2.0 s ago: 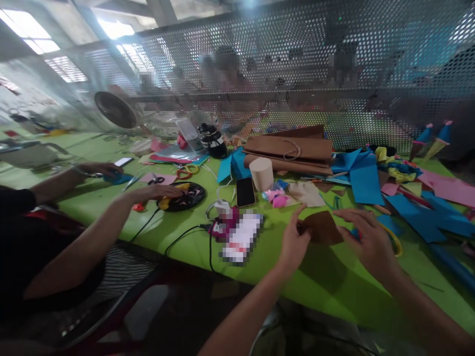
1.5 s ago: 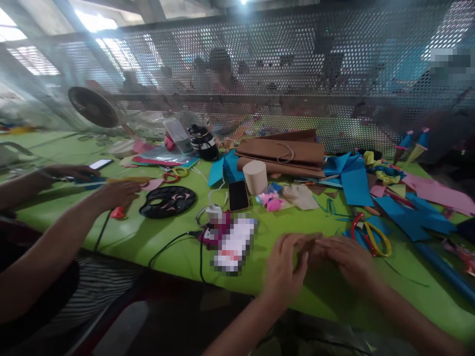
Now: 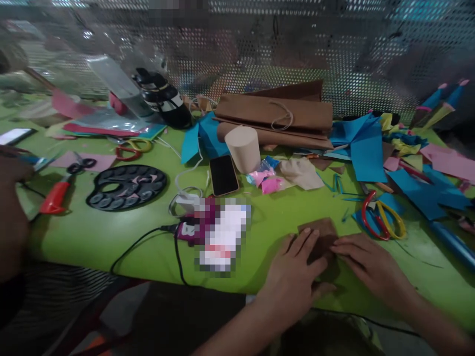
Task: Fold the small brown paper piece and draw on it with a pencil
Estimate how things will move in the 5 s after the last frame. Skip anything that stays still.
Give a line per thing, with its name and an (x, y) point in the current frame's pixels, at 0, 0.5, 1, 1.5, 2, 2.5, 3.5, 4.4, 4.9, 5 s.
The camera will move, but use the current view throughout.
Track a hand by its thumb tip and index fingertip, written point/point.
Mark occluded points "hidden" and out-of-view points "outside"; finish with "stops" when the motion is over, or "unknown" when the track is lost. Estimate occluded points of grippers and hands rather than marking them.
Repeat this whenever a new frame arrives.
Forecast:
flat wooden stick: hidden hidden hidden hidden hidden hidden (390, 186) (387, 195) stops
left hand: (335, 289)/(332, 257) (333, 288)/(332, 256) (335, 299)/(336, 264) (334, 298)/(330, 271) (335, 302)/(331, 270) (325, 295)/(336, 264) (324, 287)/(335, 255) (318, 272)/(330, 250) unknown
right hand: (343, 252)/(329, 248) (341, 251)/(328, 236) (346, 256)/(327, 252) (354, 264)/(323, 256) (353, 265)/(323, 257) (355, 255)/(343, 253) (401, 192)/(398, 191) (402, 171)/(407, 164) (407, 161)/(414, 153) (416, 158)/(421, 151)

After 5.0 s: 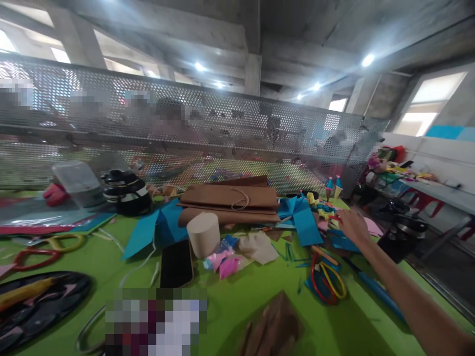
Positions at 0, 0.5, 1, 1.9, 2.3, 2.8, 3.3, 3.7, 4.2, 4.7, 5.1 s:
small brown paper piece: (287, 324) (294, 330) (302, 324) (314, 313) (321, 314) (298, 318) (296, 327) (263, 328) (259, 329) (257, 328) (266, 335)
red pen: hidden hidden (306, 291) outside (356, 337) outside outside outside outside (315, 346) (315, 308)
right hand: (334, 221)/(335, 216) (327, 271)/(320, 265) (327, 282)/(317, 264) outside (354, 350)/(335, 323) outside/(336, 348) unknown

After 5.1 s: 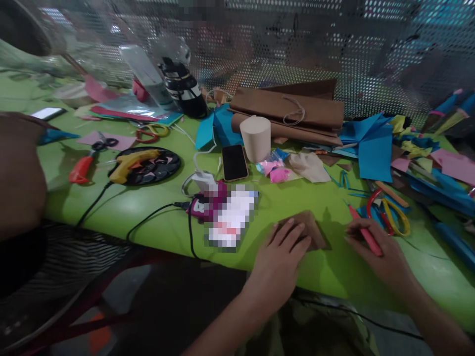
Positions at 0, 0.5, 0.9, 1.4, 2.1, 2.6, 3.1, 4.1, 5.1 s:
small brown paper piece: (307, 230) (315, 234) stops
red pen: (365, 230) (354, 225) (358, 217) (346, 218) (345, 221) (350, 228) (354, 238) (341, 219) (350, 240)
left hand: (301, 255)/(311, 238) (310, 261)/(319, 242) (315, 260)/(324, 243) (315, 264)/(326, 245) (314, 264)/(326, 244) (312, 261)/(321, 249) (313, 259)/(319, 250) (313, 263)/(320, 249) (316, 258)/(318, 248)
right hand: (347, 237)/(347, 230) (342, 229)/(342, 224) (347, 212)/(339, 211) (331, 213)/(336, 218) (331, 215)/(338, 224) (334, 222)/(342, 231) (338, 235)/(346, 243) (326, 214)/(333, 220) (335, 236)/(344, 244)

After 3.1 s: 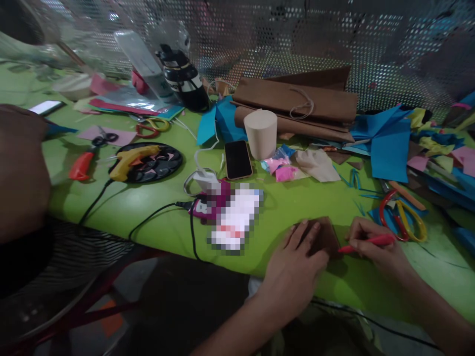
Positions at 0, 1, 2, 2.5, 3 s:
small brown paper piece: (324, 237) (327, 240) (325, 238) (322, 226) (333, 233)
red pen: (367, 244) (354, 224) (363, 247) (388, 232) (392, 240)
left hand: (322, 265)/(328, 254) (322, 269)/(329, 254) (324, 263)/(327, 253) (321, 257)/(334, 244) (319, 233)/(324, 229)
right hand: (349, 240)/(358, 249) (337, 217)/(344, 224) (346, 241)/(356, 250) (372, 227)/(367, 223) (384, 237)/(369, 230)

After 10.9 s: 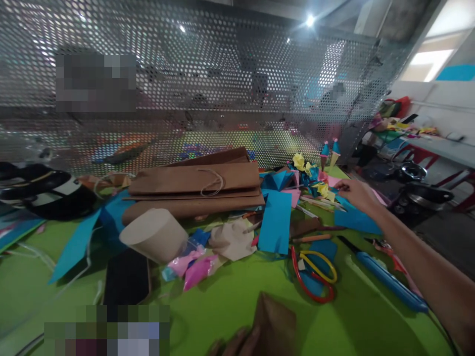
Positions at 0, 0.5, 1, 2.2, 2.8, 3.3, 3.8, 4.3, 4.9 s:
yellow wooden pencil: (316, 202) (314, 201) hidden (310, 289) (311, 286) (313, 289) (314, 290) (319, 299) (329, 318)
right hand: (339, 192)/(334, 189) (321, 203)/(321, 201) unknown

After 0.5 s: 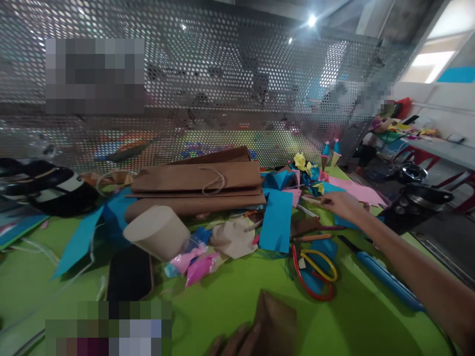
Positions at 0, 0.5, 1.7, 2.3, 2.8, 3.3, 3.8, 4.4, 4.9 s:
yellow wooden pencil: (315, 201) hidden (310, 286) (311, 284) (313, 287) (314, 288) (319, 296) (328, 315) (312, 284)

